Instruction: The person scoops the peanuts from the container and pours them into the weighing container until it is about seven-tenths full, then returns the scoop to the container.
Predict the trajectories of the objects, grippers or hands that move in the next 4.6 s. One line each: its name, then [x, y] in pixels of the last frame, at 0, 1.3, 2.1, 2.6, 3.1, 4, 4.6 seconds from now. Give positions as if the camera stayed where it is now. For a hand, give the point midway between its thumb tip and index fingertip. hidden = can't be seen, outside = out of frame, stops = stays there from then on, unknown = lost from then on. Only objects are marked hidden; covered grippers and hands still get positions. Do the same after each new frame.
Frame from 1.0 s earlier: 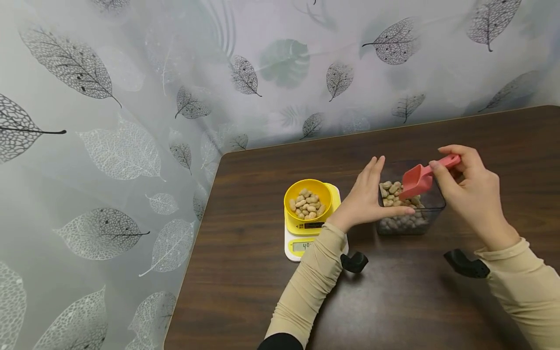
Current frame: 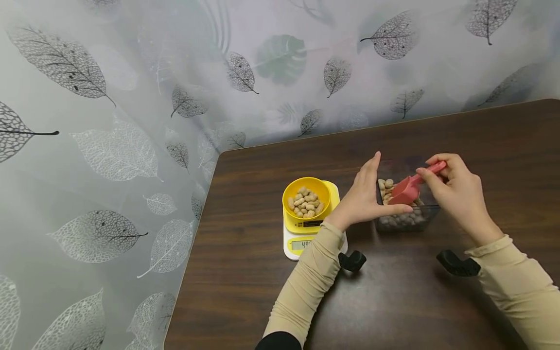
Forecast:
right hand: [427, 168] [422, 171] [429, 171] [423, 174] [431, 170] [435, 170] [454, 167]

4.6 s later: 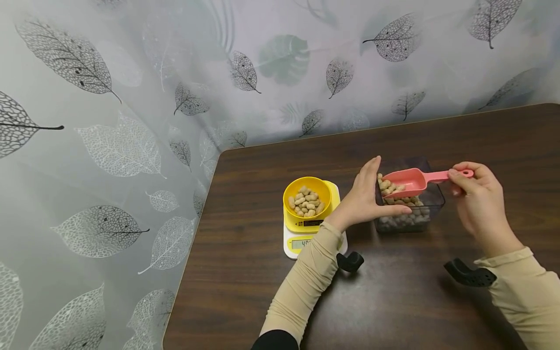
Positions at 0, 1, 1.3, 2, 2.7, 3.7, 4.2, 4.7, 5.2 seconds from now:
pink plastic scoop: [417, 180] [425, 179] [424, 174] [373, 159] [345, 171] [341, 175] [354, 162] [407, 154] [413, 173]
scoopful of peanuts: [390, 188] [397, 184] [394, 178] [347, 167] [327, 182] hidden hidden hidden hidden
left hand: [396, 182] [396, 181] [391, 178] [346, 163] [310, 180] unknown
right hand: [454, 169] [465, 171] [465, 163] [410, 144] [369, 154] [361, 159] [382, 145] [453, 132] [457, 154]

